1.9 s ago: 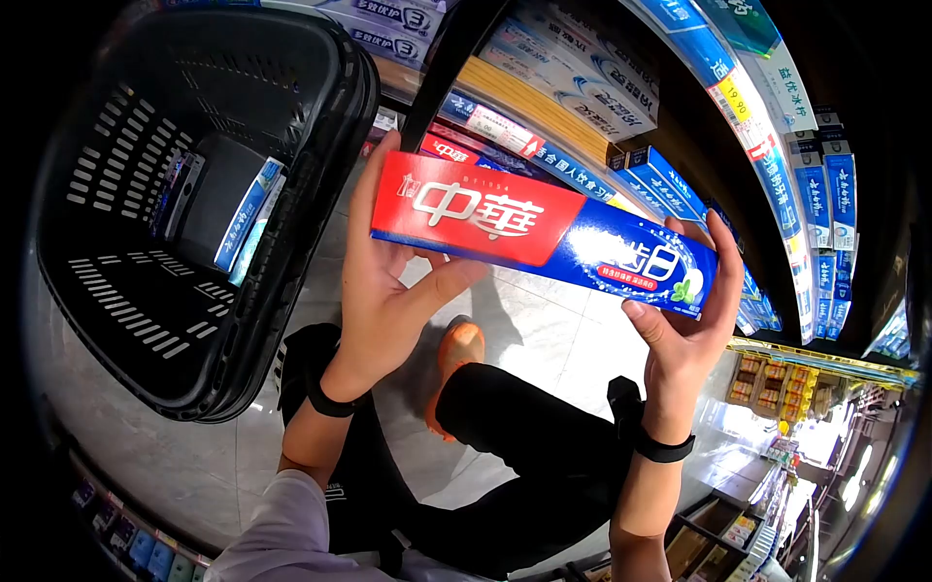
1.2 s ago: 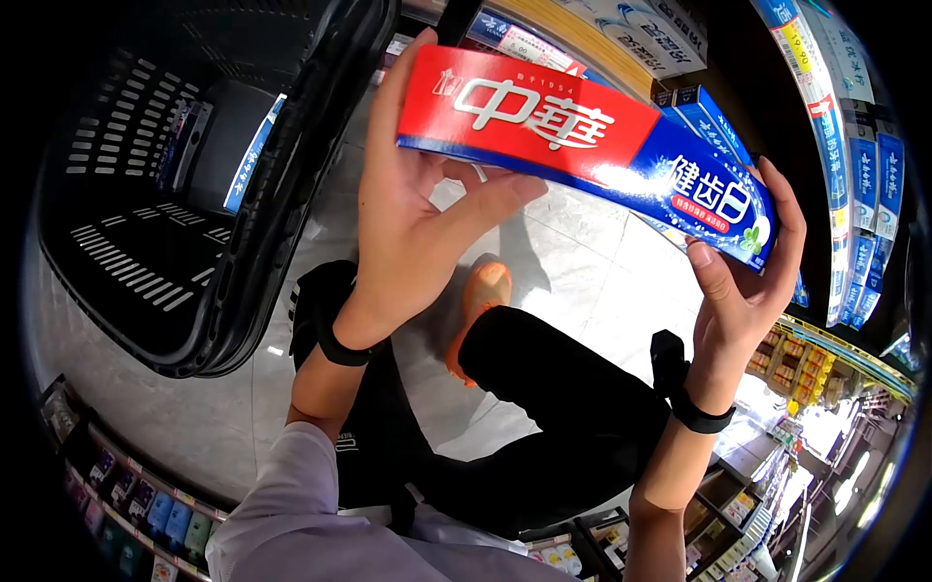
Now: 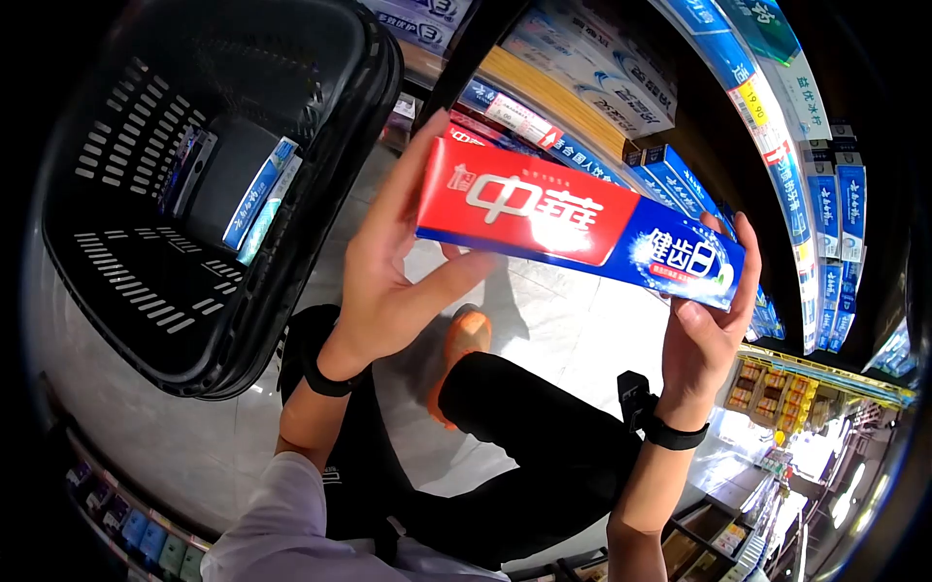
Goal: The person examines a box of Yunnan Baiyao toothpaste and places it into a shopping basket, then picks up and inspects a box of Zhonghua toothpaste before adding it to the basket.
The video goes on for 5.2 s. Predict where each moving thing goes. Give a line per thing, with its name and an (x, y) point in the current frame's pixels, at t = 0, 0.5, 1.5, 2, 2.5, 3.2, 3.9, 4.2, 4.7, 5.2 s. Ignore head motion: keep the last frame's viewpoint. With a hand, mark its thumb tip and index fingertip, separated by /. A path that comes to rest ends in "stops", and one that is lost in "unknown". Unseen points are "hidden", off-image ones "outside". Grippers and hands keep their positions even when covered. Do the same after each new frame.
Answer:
red and blue Zhonghua toothpaste box: (585, 224) (585, 233) (594, 232) (567, 217) (563, 211) (574, 212) (573, 215) (586, 220) (580, 216) (577, 214)
left hand: (492, 257)/(430, 112) (504, 263)/(453, 125) (505, 246)/(427, 129) (494, 244)/(412, 125) (482, 234)/(401, 118) (495, 228)/(429, 118) (490, 232)/(424, 124) (502, 248)/(431, 127) (509, 254)/(432, 129) (509, 255)/(416, 121)
right hand: (683, 298)/(739, 214) (733, 272)/(721, 216) (651, 286)/(733, 209) (633, 262)/(690, 199) (623, 258)/(677, 194) (630, 260)/(689, 199) (629, 263)/(695, 201) (638, 270)/(714, 204) (658, 258)/(702, 206) (670, 249)/(720, 199)

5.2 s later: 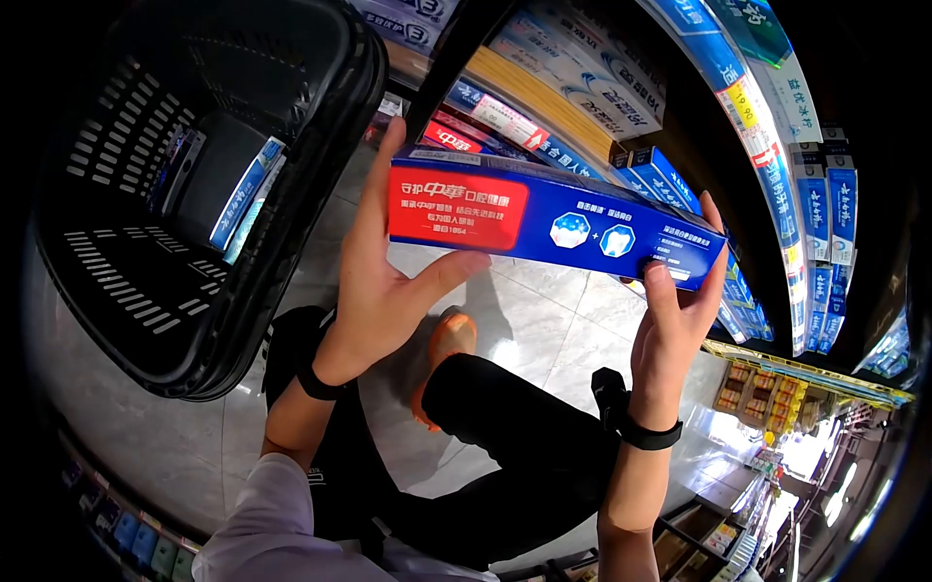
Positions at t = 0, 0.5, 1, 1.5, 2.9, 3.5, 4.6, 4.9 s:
red and blue Zhonghua toothpaste box: (556, 215) (564, 212) (571, 220) (572, 221) (533, 208) (525, 209) (535, 198) (541, 200)
left hand: (487, 257)/(395, 122) (494, 251)/(414, 124) (499, 258)/(421, 128) (499, 263)/(423, 131) (461, 254)/(379, 127) (451, 252)/(368, 128) (443, 250)/(360, 128) (467, 261)/(369, 128)
right hand: (653, 251)/(706, 200) (650, 256)/(716, 223) (668, 253)/(711, 211) (661, 254)/(714, 212) (641, 237)/(676, 194) (635, 237)/(670, 194) (634, 267)/(714, 199) (640, 270)/(703, 197)

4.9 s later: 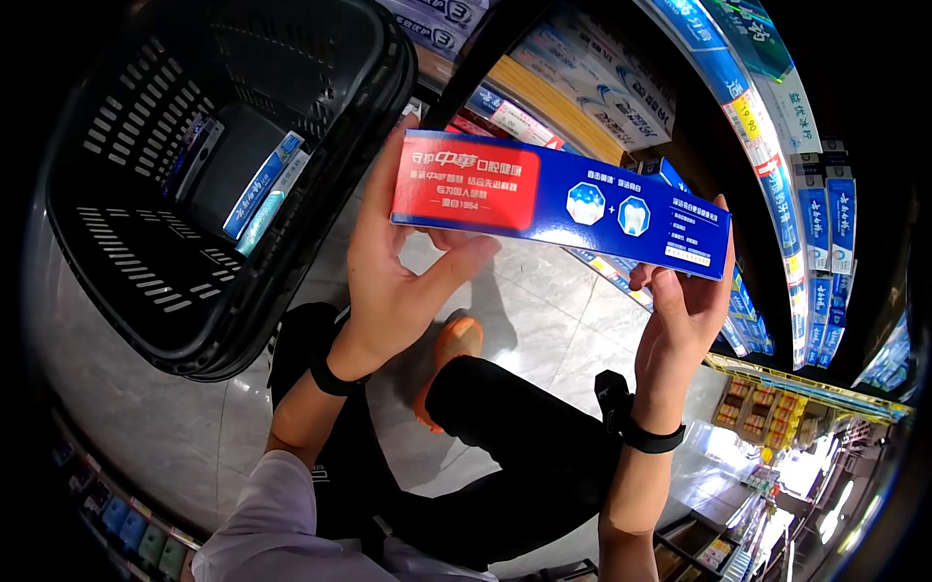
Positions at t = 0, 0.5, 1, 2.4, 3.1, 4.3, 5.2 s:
red and blue Zhonghua toothpaste box: (564, 196) (557, 190) (563, 217) (552, 206) (564, 204) (562, 249) (554, 278)
left hand: (493, 249)/(408, 120) (485, 226)/(394, 113) (493, 246)/(427, 134) (465, 233)/(399, 131) (476, 235)/(429, 136) (468, 302)/(456, 220) (484, 353)/(447, 293)
right hand: (651, 263)/(708, 202) (654, 249)/(715, 195) (689, 255)/(714, 208) (625, 256)/(734, 199) (644, 266)/(738, 205) (677, 217)/(650, 200) (565, 191)/(549, 176)

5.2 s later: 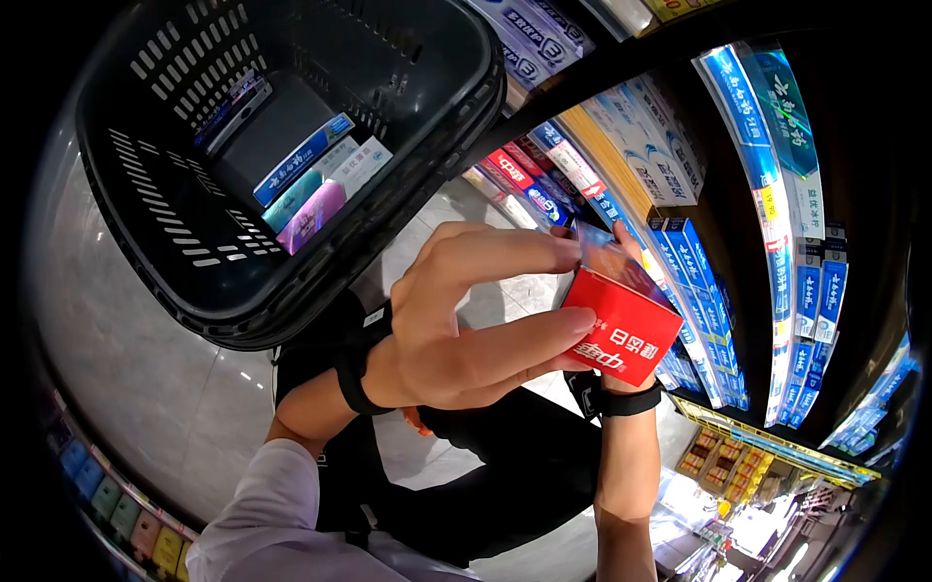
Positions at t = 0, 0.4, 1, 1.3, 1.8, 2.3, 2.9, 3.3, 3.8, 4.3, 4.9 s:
red and blue Zhonghua toothpaste box: (616, 310) (592, 277) (541, 261) (524, 314) (591, 323) (530, 324) (529, 309) (575, 301) (635, 333) (634, 332) (671, 277)
left hand: (573, 360)/(590, 309) (553, 333)/(517, 252) (558, 375)/(419, 131) (526, 464)/(482, 156) (574, 379)/(619, 246) (561, 389)/(579, 274) (552, 373)/(556, 261) (575, 340)/(584, 256) (612, 349)/(632, 278) (612, 348)/(628, 281) (647, 317)/(651, 258)
right hand: (624, 239)/(605, 221) (626, 230)/(599, 224) (647, 250)/(633, 209) (607, 254)/(558, 254) (527, 315)/(519, 268) (497, 235)/(468, 237) (525, 240)/(484, 240) (579, 257)/(552, 244) (630, 306)/(616, 292) (623, 305)/(609, 295) (709, 297)/(666, 266)

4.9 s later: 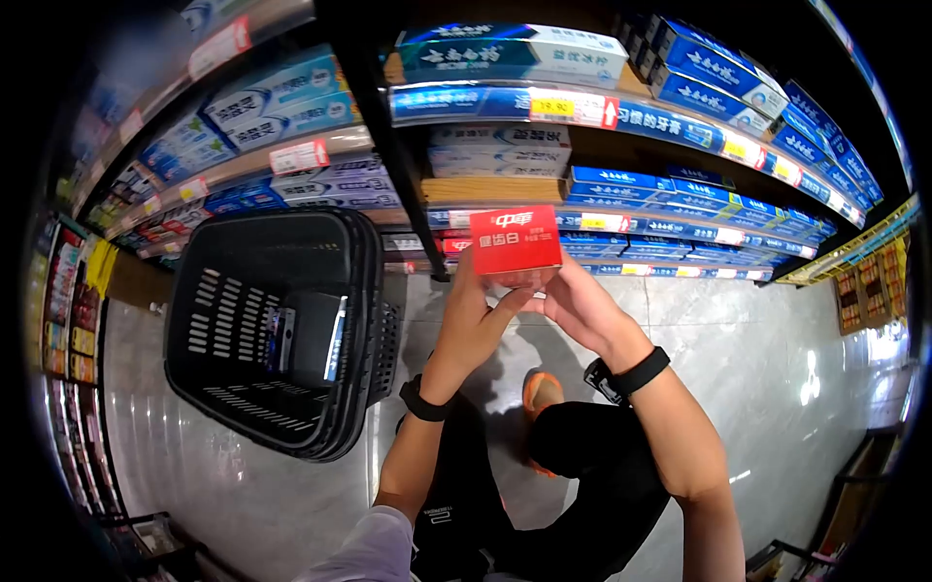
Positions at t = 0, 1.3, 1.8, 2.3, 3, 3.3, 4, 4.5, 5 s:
red and blue Zhonghua toothpaste box: (517, 250) (712, 228) (752, 254) (733, 228) (658, 276) (612, 289) (617, 257) (602, 314) (601, 354)
left hand: (528, 291)/(505, 249) (345, 426)/(316, 437) (345, 424)/(318, 431) (348, 425)/(318, 434) (347, 423)/(314, 418) (346, 421)/(312, 416) (327, 426)/(296, 421) (618, 401)/(614, 315) (614, 411)/(600, 347)
right hand: (542, 238)/(510, 246) (666, 274)/(666, 235) (711, 296)/(711, 265) (695, 281)/(692, 248) (641, 311)/(644, 286) (623, 310)/(620, 274) (606, 303)/(602, 264) (590, 358)/(571, 318) (569, 386)/(559, 344)

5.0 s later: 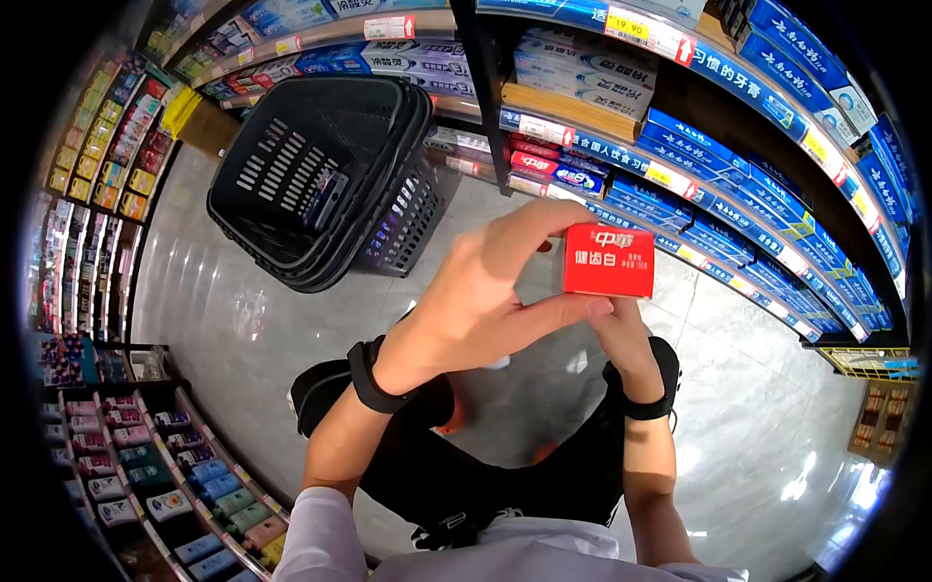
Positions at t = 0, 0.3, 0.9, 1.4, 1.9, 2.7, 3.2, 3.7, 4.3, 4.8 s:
red and blue Zhonghua toothpaste box: (606, 262) (613, 292) (610, 293) (556, 222) (514, 181) (519, 183) (538, 199) (539, 180) (534, 175) (516, 177)
left hand: (591, 313)/(591, 214) (605, 328)/(615, 243) (602, 326)/(603, 258) (544, 260)/(531, 178) (500, 227)/(478, 150) (496, 226)/(479, 141) (518, 238)/(508, 160) (525, 221)/(509, 142) unknown
right hand: (568, 298)/(575, 254) (561, 310)/(564, 283) (561, 319)/(560, 299) (529, 278)/(537, 247) (493, 210)/(496, 171) (498, 209)/(498, 174) (506, 220)/(515, 177) (512, 218)/(515, 186) (504, 228)/(507, 192) (497, 230)/(500, 200)

